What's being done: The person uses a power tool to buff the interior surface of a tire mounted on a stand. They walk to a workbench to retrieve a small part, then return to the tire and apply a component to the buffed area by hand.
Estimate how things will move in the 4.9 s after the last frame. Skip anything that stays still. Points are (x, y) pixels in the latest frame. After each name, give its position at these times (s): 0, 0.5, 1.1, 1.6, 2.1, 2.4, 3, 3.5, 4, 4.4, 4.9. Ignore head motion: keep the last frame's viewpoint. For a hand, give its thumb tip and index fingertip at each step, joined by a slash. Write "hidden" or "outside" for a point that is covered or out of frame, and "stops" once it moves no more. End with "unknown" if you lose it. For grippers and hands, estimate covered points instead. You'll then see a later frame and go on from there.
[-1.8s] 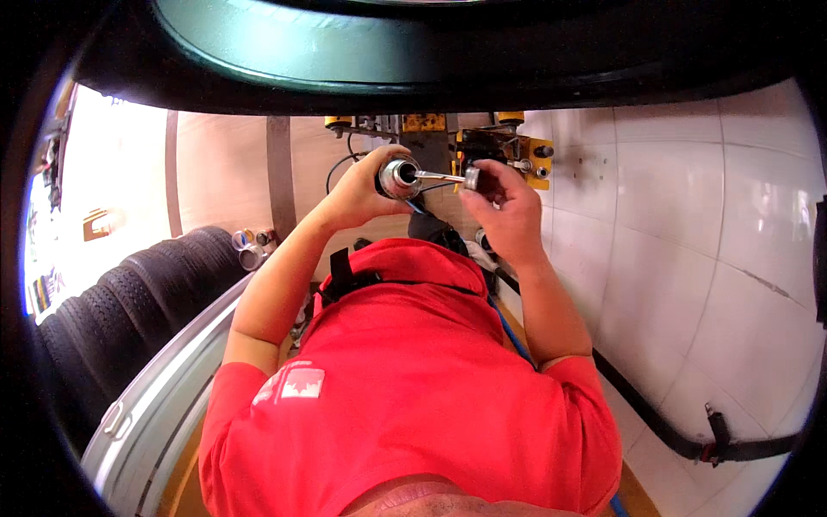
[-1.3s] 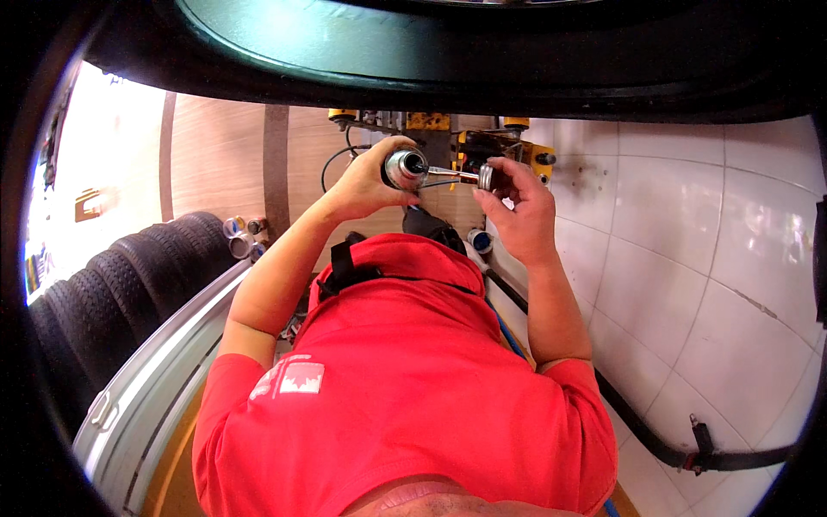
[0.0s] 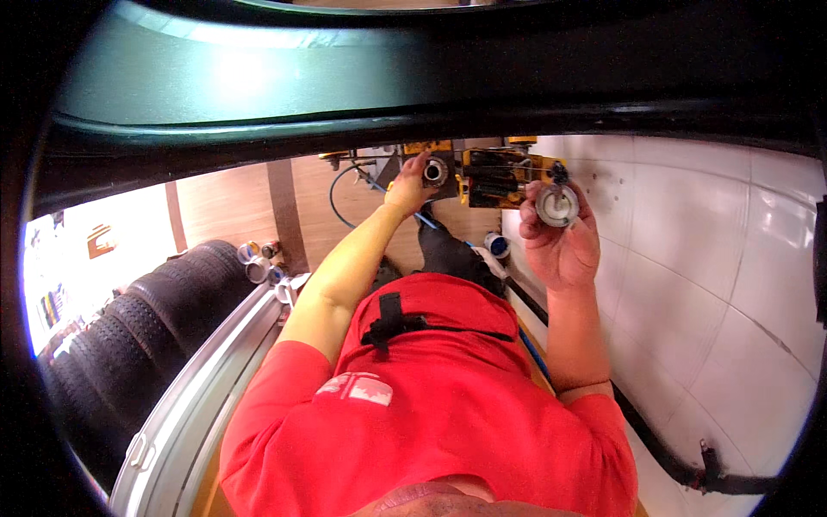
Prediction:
metal cap with applicator brush: (557, 204) (549, 154) (379, 48) (360, 39) (351, 35) (349, 35) (348, 36) (344, 38) stops
left hand: (434, 190)/(426, 151) (346, 65)/(345, 51) (322, 94)/(317, 79) (329, 86)/(320, 74) (332, 94)/(320, 78) (330, 82)/(323, 77) stops
right hand: (580, 225)/(561, 173) (576, 171)/(547, 126) (383, 42)/(378, 50) (351, 34)/(357, 31) (343, 41)/(349, 28) (343, 41)/(348, 26) (348, 41)/(345, 25) (351, 38)/(345, 28) (346, 41)/(344, 25) (340, 40)/(340, 26) (335, 41)/(345, 43)

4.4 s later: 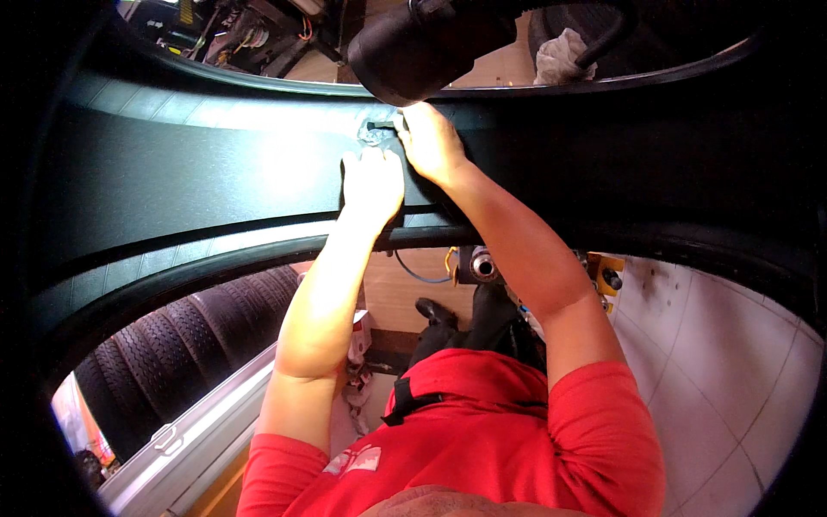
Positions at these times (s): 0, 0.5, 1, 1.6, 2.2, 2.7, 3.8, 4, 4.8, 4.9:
right hand: (401, 125)/(401, 108) (396, 124)/(407, 124) (408, 118)/(428, 121) (400, 119)/(415, 123) (397, 122)/(413, 117) (400, 125)/(410, 118) (404, 119)/(408, 116) (396, 119)/(394, 113) (400, 129)/(390, 122) (410, 130)/(401, 122)

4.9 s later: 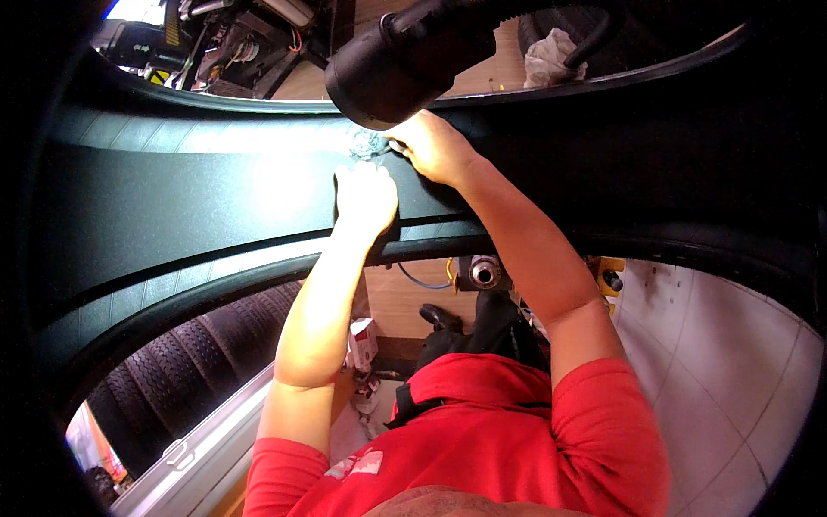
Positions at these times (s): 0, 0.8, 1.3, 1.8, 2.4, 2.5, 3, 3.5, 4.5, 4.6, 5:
metal cap with applicator brush: (395, 143) (407, 135) (404, 128) (404, 127) (394, 133) (395, 133) (408, 141) (400, 140) (509, 282) (497, 301) (529, 318)
left hand: (384, 184)/(378, 182) (384, 184)/(378, 182) (384, 184)/(379, 182) (385, 185)/(379, 184) (385, 185)/(380, 182) (384, 184)/(379, 182) (384, 186)/(379, 183) (386, 181)/(381, 182) (461, 302)/(462, 267) (473, 290)/(470, 251) (489, 286)/(478, 252)
right hand: (400, 143)/(390, 137) (400, 129)/(422, 130) (396, 128)/(416, 129) (395, 128)/(411, 128) (391, 134)/(403, 126) (392, 135)/(404, 125) (402, 146)/(412, 129) (401, 140)/(407, 129) (503, 292)/(514, 271) (499, 308)/(505, 286) (530, 331)/(532, 305)

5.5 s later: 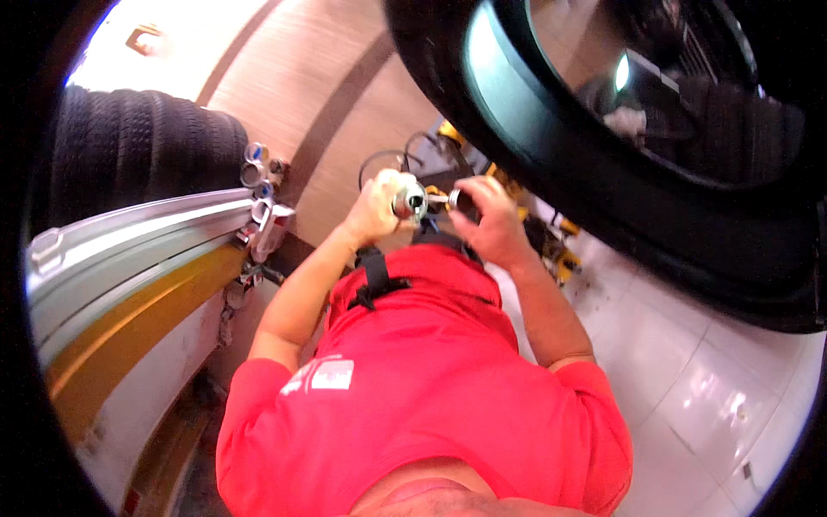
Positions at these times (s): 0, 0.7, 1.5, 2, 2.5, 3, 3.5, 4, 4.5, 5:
small metal glue can: (407, 202) (292, 245) (260, 250) (236, 197) (234, 174) (250, 181) (260, 201) (267, 200) (282, 196) (297, 200)
metal cap with applicator brush: (457, 200) (289, 245) (246, 254) (236, 189) (246, 166) (263, 177) (253, 192) (260, 190) (283, 188) (297, 191)
left hand: (414, 226)/(414, 189) (312, 261)/(315, 221) (273, 270)/(278, 229) (252, 213)/(247, 182) (245, 181)/(237, 159) (259, 191)/(248, 168) (266, 209)/(257, 187) (276, 206)/(264, 183) (285, 200)/(279, 183) (315, 204)/(302, 199)
right hand: (457, 217)/(462, 192) (310, 250)/(292, 231) (268, 256)/(255, 246) (239, 200)/(253, 187) (246, 175)/(261, 167) (263, 178)/(279, 179) (260, 199)/(260, 188) (260, 192)/(271, 185) (281, 190)/(293, 191) (297, 192)/(307, 189)

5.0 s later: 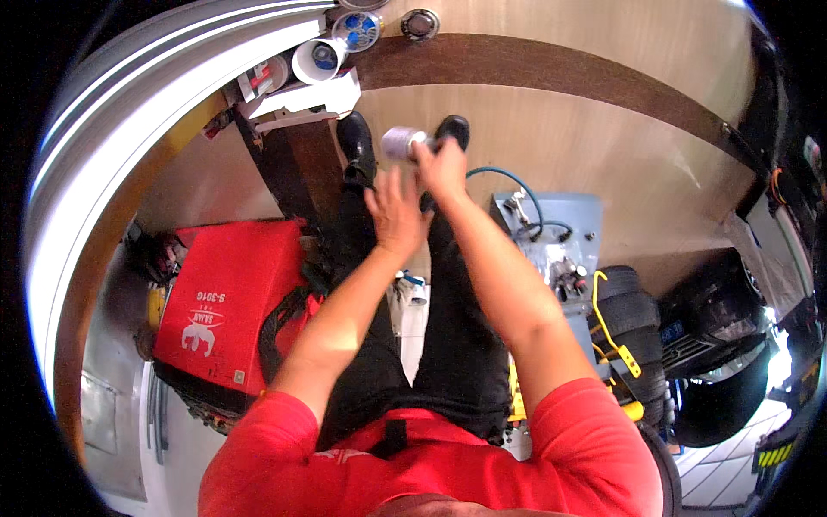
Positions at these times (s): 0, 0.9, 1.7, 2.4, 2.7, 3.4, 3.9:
small metal glue can: (402, 143) (408, 56) stops
metal cap with applicator brush: (423, 146) (405, 60) stops
left hand: (428, 210)/(418, 178) (447, 225)/(447, 200) (434, 195)/(457, 197) unknown
right hand: (420, 144)/(436, 152) (343, 34)/(344, 35) (338, 39)/(340, 38) (341, 38)/(339, 40) (351, 51)/(352, 48) (377, 87)/(380, 86) (539, 292)/(541, 293)

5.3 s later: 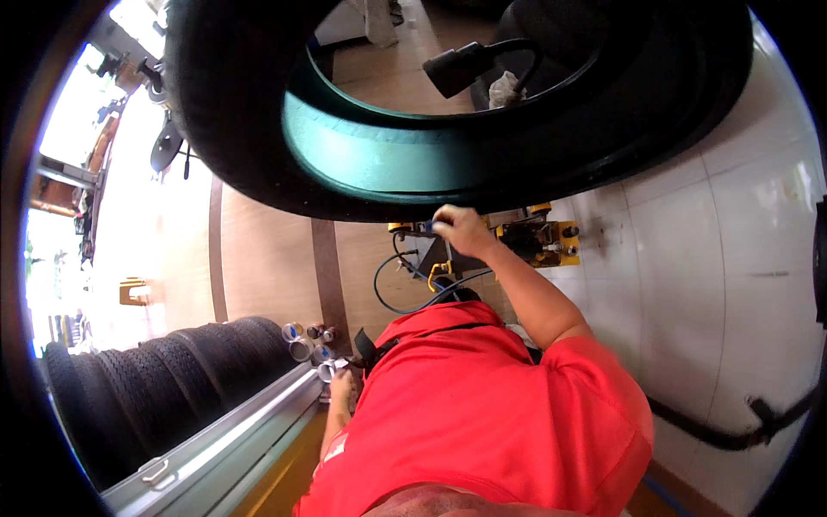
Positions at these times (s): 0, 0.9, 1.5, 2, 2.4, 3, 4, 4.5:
small blue tire patch: (437, 226) (466, 178) stops
left hand: (351, 372)/(350, 370) (382, 344)/(374, 346) (397, 340)/(389, 340) (403, 338)/(397, 338) (405, 344)/(399, 344) (409, 344)/(403, 343) (407, 343)/(401, 343) (401, 338)/(394, 337)
right hand: (437, 226)/(438, 221) (463, 176)/(463, 173) stops

